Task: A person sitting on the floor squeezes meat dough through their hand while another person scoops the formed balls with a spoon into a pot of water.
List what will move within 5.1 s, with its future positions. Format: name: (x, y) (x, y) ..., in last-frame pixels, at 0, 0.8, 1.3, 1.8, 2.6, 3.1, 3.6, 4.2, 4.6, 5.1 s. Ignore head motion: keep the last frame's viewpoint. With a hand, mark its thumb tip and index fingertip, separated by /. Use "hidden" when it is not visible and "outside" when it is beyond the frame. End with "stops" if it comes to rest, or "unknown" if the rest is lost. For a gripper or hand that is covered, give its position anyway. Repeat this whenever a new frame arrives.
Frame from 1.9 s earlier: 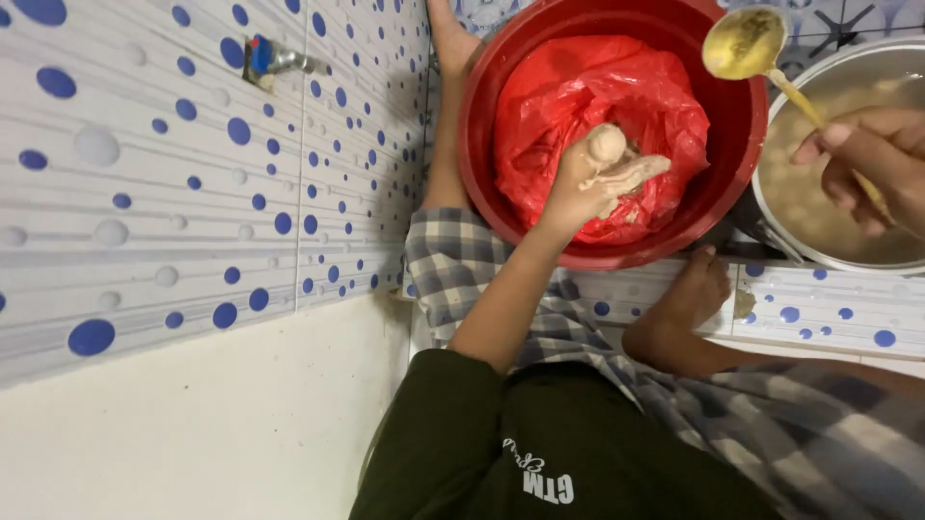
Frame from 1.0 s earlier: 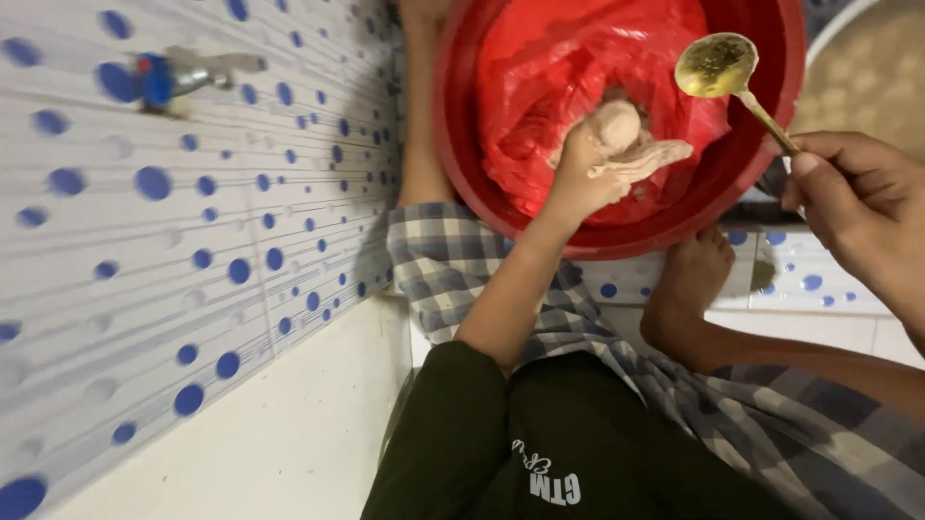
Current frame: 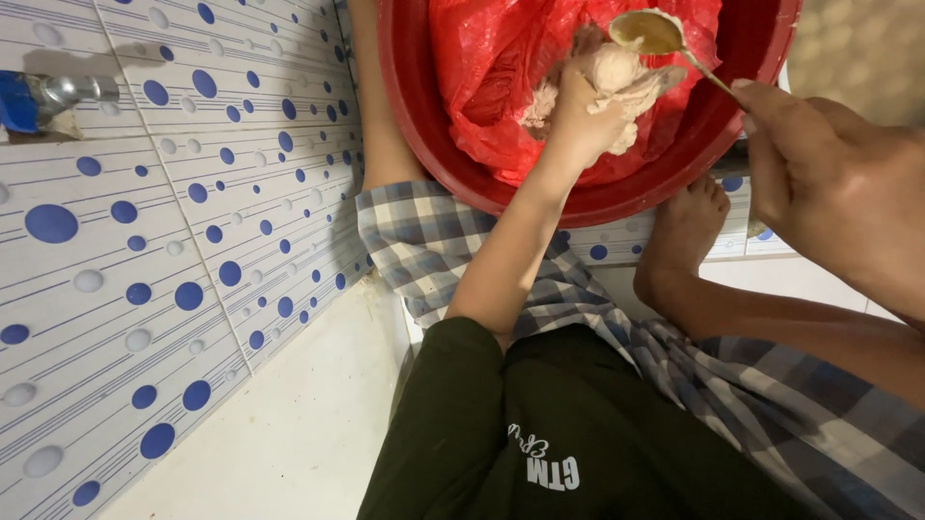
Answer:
gold metal spoon: (679, 51) hidden hidden hidden (681, 163) (688, 149) (699, 145) (704, 140) (704, 137) (706, 130)
handful of meat dough: (622, 92) (603, 80) (608, 83) (628, 90) (600, 99) (574, 109) (586, 112) (610, 121) (608, 113) (607, 121)
left hand: (658, 83)/(642, 63) (620, 69)/(598, 96) (632, 76)/(602, 103) (671, 67)/(643, 77) (615, 86)/(619, 75) (611, 108)/(585, 92) (557, 136)/(607, 95) (639, 132)/(631, 111) (637, 109)/(644, 91) (648, 132)/(640, 115)
right hand: (774, 126)/(750, 84) outside (698, 197)/(695, 163) (680, 201)/(669, 176) (752, 183)/(724, 179) (760, 175)/(732, 167) (770, 173)/(746, 163) (774, 165)/(756, 163) (774, 161)/(749, 155) (780, 155)/(758, 147)

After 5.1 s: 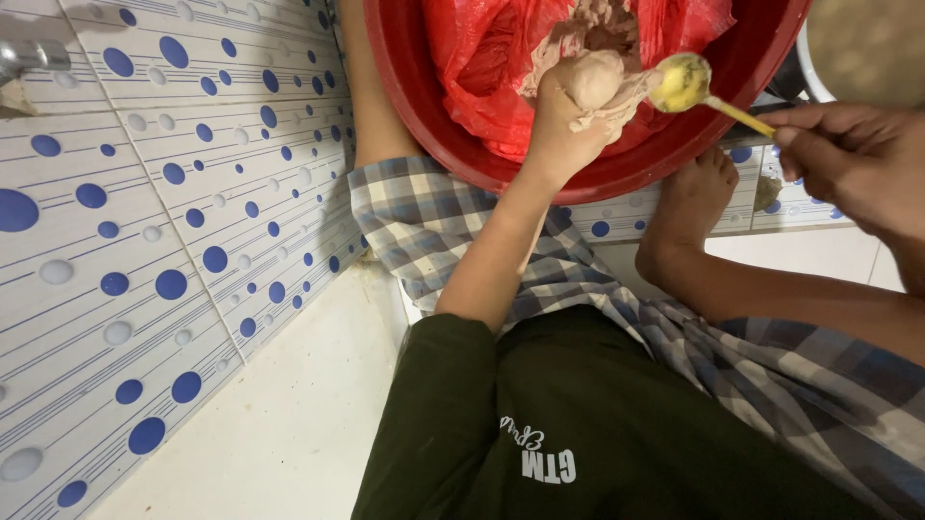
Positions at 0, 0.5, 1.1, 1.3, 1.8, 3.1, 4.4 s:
gold metal spoon: (707, 98) (734, 22) (693, 32) (684, 37) (707, 58) (669, 151) (743, 99)
handful of meat dough: (601, 90) (610, 74) (622, 74) (623, 68) (614, 71) (641, 101) (583, 97)
meat dough ball: hidden hidden (612, 50) (614, 42) (668, 49) hidden hidden
left hand: (644, 102)/(636, 82) (605, 43)/(635, 44) (654, 71)/(619, 88) (663, 60)/(626, 73) (628, 72)/(628, 58) (671, 97)/(667, 86) (626, 96)/(608, 84)
right hand: (784, 124)/(761, 116) (831, 92)/(809, 50) (788, 108)/(765, 70) (764, 107)/(748, 69) (788, 97)/(769, 93) (739, 166)/(713, 160) (811, 138)/(788, 120)

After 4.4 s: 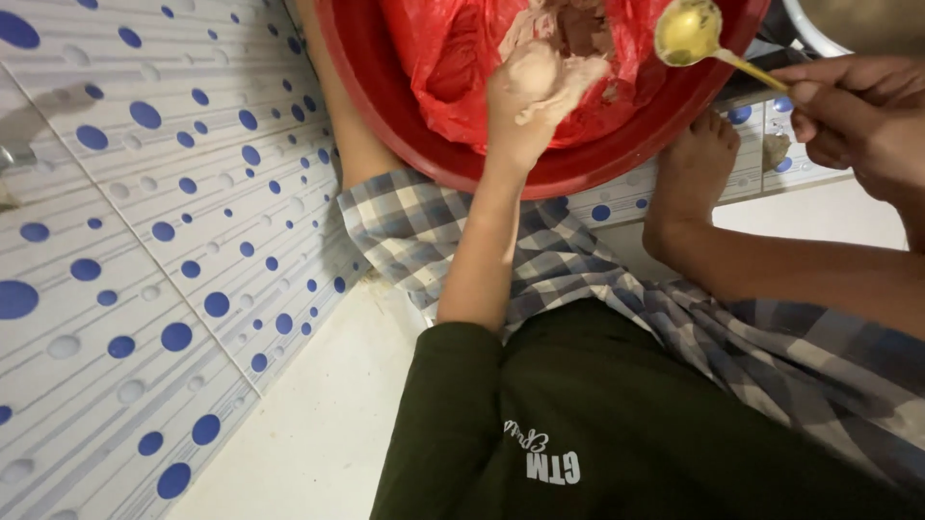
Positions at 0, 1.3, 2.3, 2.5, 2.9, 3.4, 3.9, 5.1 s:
gold metal spoon: (718, 53) (727, 49) (809, 5) (698, 12) (684, 15) (646, 28) hidden outside
handful of meat dough: (546, 81) (582, 74) (582, 56) (588, 61) (595, 51) (591, 53) (561, 52) (569, 47)
meat dough ball: hidden hidden hidden (583, 53) (583, 31) (595, 31) hidden hidden
left hand: (590, 72)/(570, 63) (574, 63)/(581, 74) (629, 62)/(610, 36) (648, 64)/(623, 18) (643, 37)/(624, 19) (610, 43)/(594, 53) (571, 41)/(554, 68) (581, 41)/(576, 64)
right hand: (797, 85)/(770, 69) (809, 86)/(781, 71) (760, 118)/(747, 93) (783, 67)/(738, 21) (760, 71)/(731, 18) (721, 66)/(696, 49) (682, 129)/(668, 115) (681, 131)/(671, 113)

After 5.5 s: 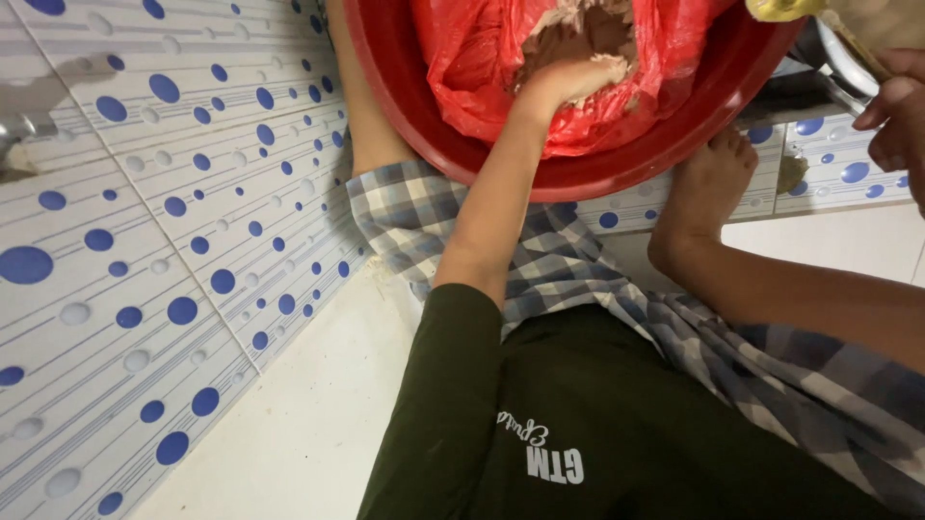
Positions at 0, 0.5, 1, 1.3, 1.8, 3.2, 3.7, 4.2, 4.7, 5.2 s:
gold metal spoon: (821, 14) (808, 25) (810, 30) (770, 81) (748, 133) hidden hidden hidden outside outside
handful of meat dough: (604, 69) (601, 102) (587, 75) (582, 83) (542, 127) (482, 194) (511, 113) (556, 94) (573, 120) (587, 60)
left hand: (622, 70)/(599, 61) (610, 114)/(610, 81) (605, 93)/(597, 63) (599, 100)/(608, 41) (540, 109)/(559, 82) (433, 155)/(475, 122) (545, 97)/(519, 83) (565, 42)/(572, 35) (598, 96)/(585, 90) (622, 42)/(622, 14)
right hand: (710, 156)/(702, 125) (713, 153)/(699, 131) (881, 100)/(864, 74) (840, 130)/(817, 111) (829, 168)/(797, 158) unknown

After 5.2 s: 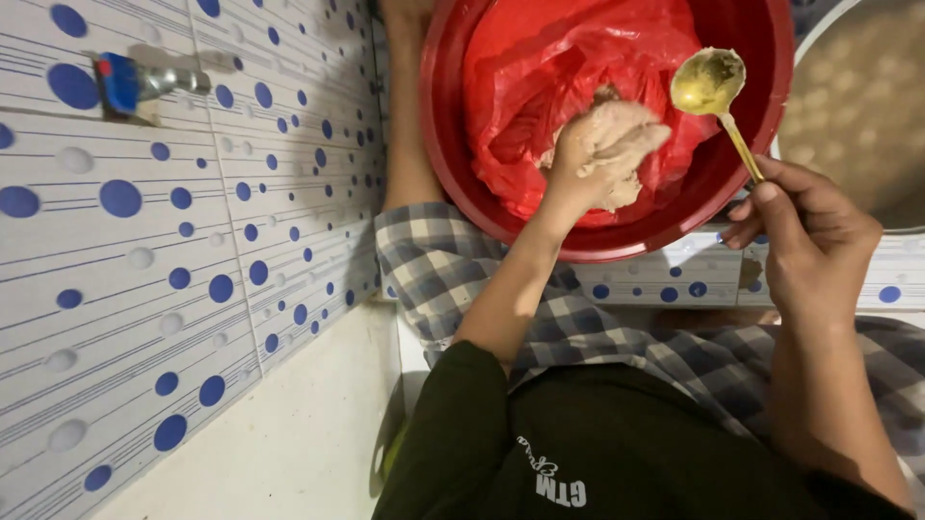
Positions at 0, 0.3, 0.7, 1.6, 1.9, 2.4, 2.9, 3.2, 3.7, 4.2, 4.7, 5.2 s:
gold metal spoon: (724, 116) (675, 133) (699, 127) (675, 122) (662, 141) (863, 95) (895, 107) (861, 117) (781, 141) (693, 150) (690, 150) (708, 146)
handful of meat dough: (622, 150) (613, 156) (606, 153) (623, 142) (615, 148) (605, 121) (583, 116) (560, 121) (579, 160) (591, 161) (582, 169) (597, 172)
left hand: (652, 141)/(651, 124) (633, 164)/(631, 136) (633, 134)/(627, 140) (653, 137)/(648, 132) (630, 144)/(628, 131) (618, 135)/(607, 135) (568, 154)/(583, 147) (554, 145)/(553, 148) (596, 147)/(602, 153) (600, 129)/(588, 109) (592, 145)/(575, 141) (628, 148)/(619, 129)
right hand: (764, 181)/(756, 158) (726, 196)/(718, 172) (750, 192)/(741, 168) (724, 185)/(712, 162) (707, 185)/(697, 169) (872, 124)/(862, 113) (896, 124)/(888, 103) (910, 113)/(903, 114) (795, 209)/(788, 188) (707, 204)/(702, 187) (709, 206)/(703, 186) (723, 202)/(716, 178)

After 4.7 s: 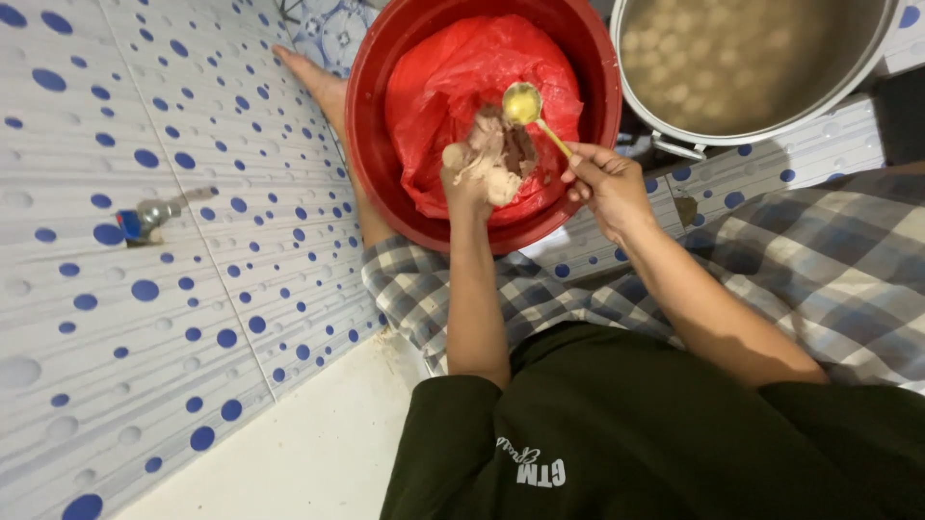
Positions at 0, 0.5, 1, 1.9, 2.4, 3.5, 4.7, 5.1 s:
gold metal spoon: (538, 121) (543, 113) (542, 107) (541, 106) (543, 105) (500, 125) (646, 56) (675, 59)
handful of meat dough: (486, 168) (482, 165) (493, 162) (492, 160) (486, 161) (498, 152) (508, 134) (505, 130)
meat dough ball: hidden hidden hidden hidden hidden (489, 137) (618, 39) hidden
left hand: (482, 146)/(472, 149) (496, 139)/(484, 127) (506, 143)/(495, 131) (504, 143)/(497, 138) (508, 147)/(493, 137) (525, 137)/(508, 128) (519, 133)/(510, 135) (516, 135)/(511, 139)
right hand: (572, 159)/(568, 145) (574, 151)/(566, 135) (574, 142)/(569, 130) (573, 142)/(569, 129) (574, 141)/(567, 128) (562, 159)/(538, 146) (678, 93)/(667, 94) (702, 84)/(692, 74)

